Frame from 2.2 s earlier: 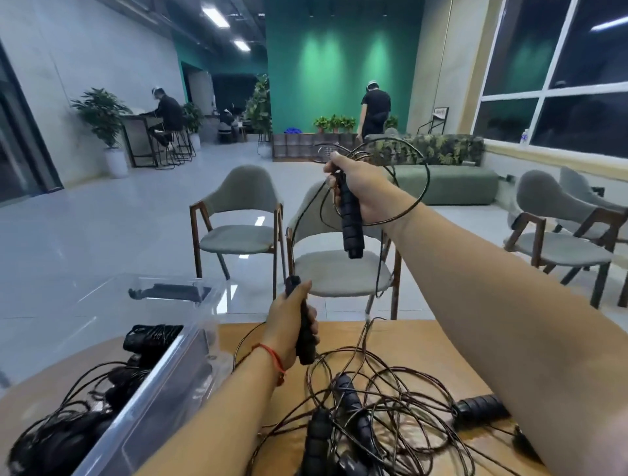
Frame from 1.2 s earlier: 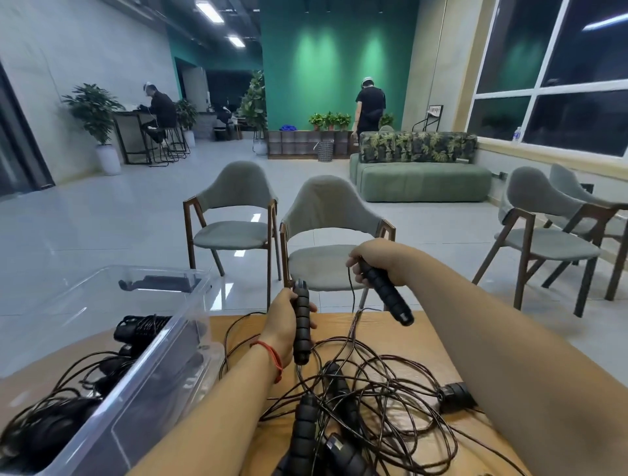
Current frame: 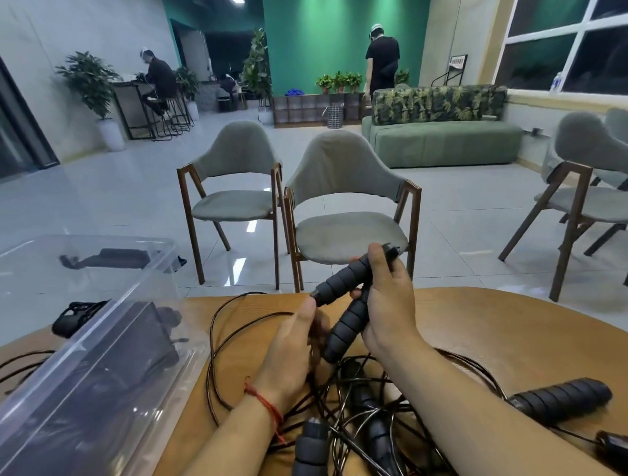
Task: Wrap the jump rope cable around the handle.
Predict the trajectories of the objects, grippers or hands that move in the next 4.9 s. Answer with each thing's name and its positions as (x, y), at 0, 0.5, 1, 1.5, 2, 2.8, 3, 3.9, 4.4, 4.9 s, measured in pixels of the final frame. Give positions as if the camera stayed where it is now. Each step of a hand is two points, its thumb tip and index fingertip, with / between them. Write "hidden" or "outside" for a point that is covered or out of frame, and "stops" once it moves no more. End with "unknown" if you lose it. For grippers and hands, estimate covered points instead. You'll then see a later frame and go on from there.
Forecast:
black jump rope with foam handles: (351, 299) (374, 286) (357, 281) (343, 283) (336, 287) (306, 314) (306, 315) (282, 312) (257, 310) (262, 309)
left hand: (316, 296)/(334, 329) (349, 322)/(350, 345) (328, 310)/(338, 308) (309, 299)/(326, 305) (340, 328)/(317, 260) (309, 340)/(305, 301) (312, 342)/(306, 305) (296, 298)/(309, 286) (272, 285)/(274, 292) (264, 291)/(275, 293)
right hand: (376, 244)/(369, 246) (408, 238)/(398, 246) (376, 249)/(375, 246) (361, 259)/(361, 257) (334, 271)/(341, 263) (346, 276)/(369, 305) (345, 277)/(373, 302) (312, 304)/(325, 328) (354, 302)/(373, 310) (345, 297)/(358, 302)

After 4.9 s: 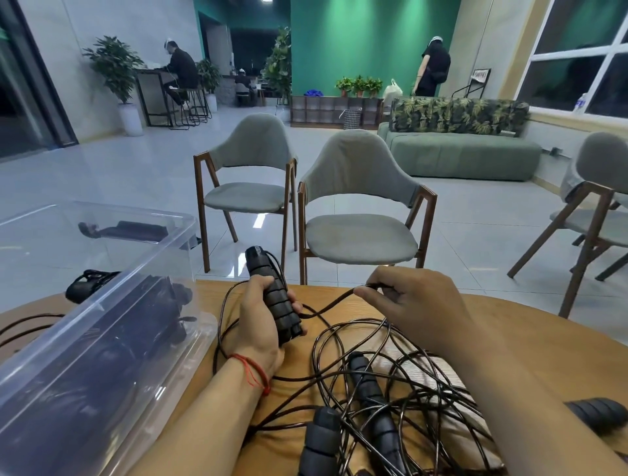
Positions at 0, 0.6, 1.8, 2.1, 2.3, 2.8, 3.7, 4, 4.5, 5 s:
black jump rope with foam handles: (274, 294) (292, 286) (368, 336) (327, 296) (298, 290) (273, 283) (281, 278) (330, 287) (361, 324) (374, 341)
left hand: (276, 277)/(287, 281) (303, 272)/(288, 248) (354, 321)/(374, 283) (312, 287)/(340, 293) (285, 280)/(313, 287) (257, 277)/(284, 277) (273, 261)/(284, 266) (318, 281)/(328, 258) (369, 323)/(372, 304) (385, 350)/(371, 281)
right hand: (359, 290)/(372, 297) (335, 306)/(365, 307) (367, 295)/(381, 306) (344, 294)/(339, 303) (332, 310)/(330, 314) (353, 299)/(355, 303) (323, 318)/(341, 324) (340, 282)/(348, 290) (345, 289)/(362, 292) (361, 301)/(373, 309)

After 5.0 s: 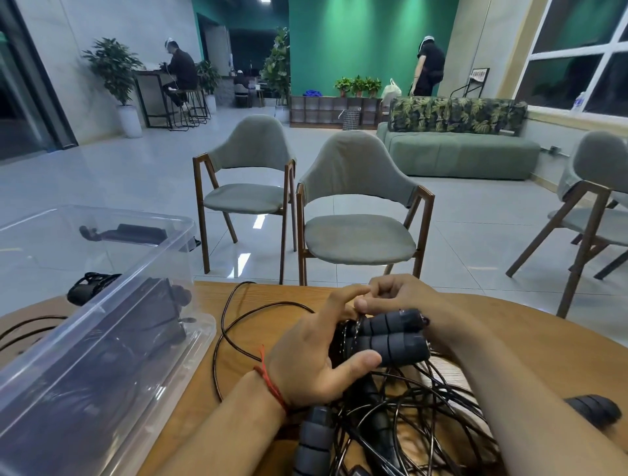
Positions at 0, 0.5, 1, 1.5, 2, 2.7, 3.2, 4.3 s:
black jump rope with foam handles: (369, 341) (349, 312) (283, 280) (278, 282) (310, 279) (334, 303) (362, 343) (290, 285)
left hand: (379, 350)/(366, 282) (364, 331)/(350, 294) (284, 264)/(292, 270) (285, 271)/(289, 276) (331, 302)/(303, 256) (356, 315)/(340, 273) (378, 367)/(367, 290) (269, 267)/(291, 272)
right hand: (356, 302)/(368, 309) (356, 300)/(350, 300) (336, 299)/(324, 283) (355, 272)/(356, 272) (335, 277)/(355, 298) (342, 289)/(351, 283) (356, 310)/(366, 315) (337, 285)/(352, 303)

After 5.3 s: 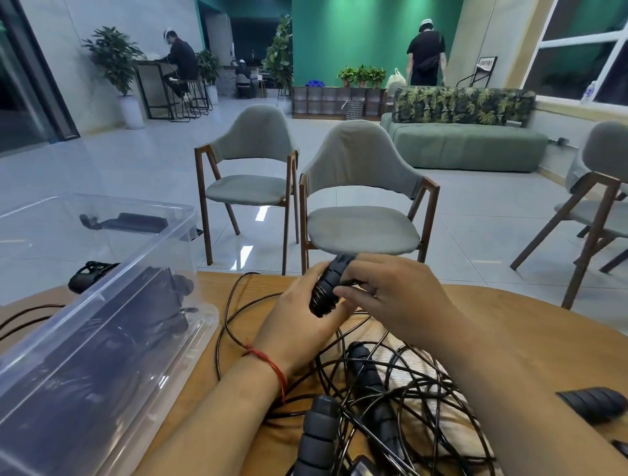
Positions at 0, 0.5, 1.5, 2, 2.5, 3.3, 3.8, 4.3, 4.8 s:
black jump rope with foam handles: (331, 286) (360, 325) (311, 279) (302, 263) (278, 260) (330, 300) (343, 324) (344, 308) (325, 293)
left hand: (351, 296)/(341, 262) (371, 327)/(375, 295) (292, 257)/(328, 269) (307, 260)/(311, 257) (303, 259)/(271, 246) (354, 301)/(338, 288) (364, 331)/(364, 293) (353, 315)/(349, 276) (310, 260)/(345, 278)
right hand: (339, 287)/(343, 287) (358, 296)/(366, 286) (346, 276)/(349, 286) (343, 273)/(346, 279) (347, 269)/(351, 274) (346, 286)/(342, 287) (355, 298)/(359, 282) (348, 268)/(357, 291) (346, 278)/(340, 288)

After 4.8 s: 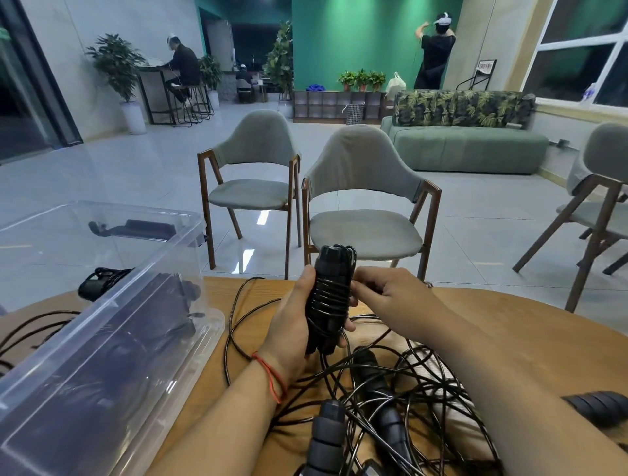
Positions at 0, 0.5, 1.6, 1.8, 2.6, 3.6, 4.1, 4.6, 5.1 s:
black jump rope with foam handles: (330, 297) (324, 298) (315, 287) (322, 291) (332, 293) (319, 276) (318, 300) (316, 310) (312, 289)
left hand: (315, 265)/(350, 282) (317, 270)/(348, 284) (316, 274)/(322, 273) (331, 288)/(316, 267) (314, 265)/(340, 270) (322, 270)/(317, 249) (308, 262)/(349, 288) (319, 277)/(352, 290) (329, 275)/(325, 268)
right hand: (350, 283)/(344, 292) (346, 278)/(351, 307) (352, 280)/(347, 289) (351, 276)/(346, 286) (341, 268)/(336, 271) (332, 290)/(329, 277) (346, 281)/(331, 290) (342, 293)/(329, 287) (345, 287)/(336, 277)

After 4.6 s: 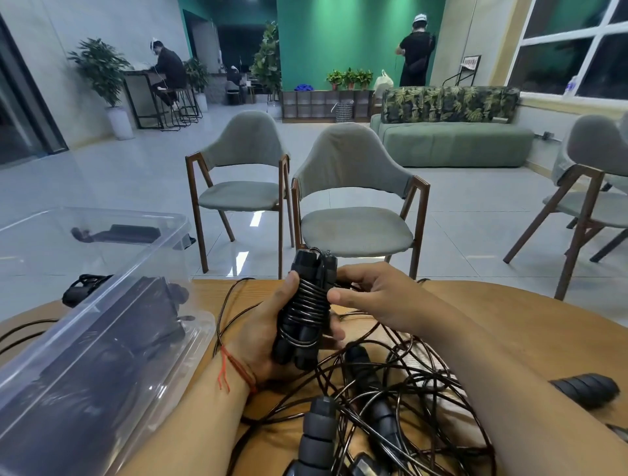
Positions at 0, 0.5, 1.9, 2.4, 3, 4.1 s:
black jump rope with foam handles: (305, 307) (301, 287) (298, 282) (294, 281) (317, 272) (287, 219)
left hand: (306, 274)/(341, 286) (317, 272)/(314, 266) (309, 266)/(280, 261) (294, 270)/(285, 264) (320, 270)/(293, 252) (282, 197)/(276, 197)
right hand: (330, 289)/(318, 285) (334, 283)/(325, 274) (328, 281)/(319, 269) (303, 298)/(298, 259) (311, 292)/(320, 248) (303, 239)/(295, 212)

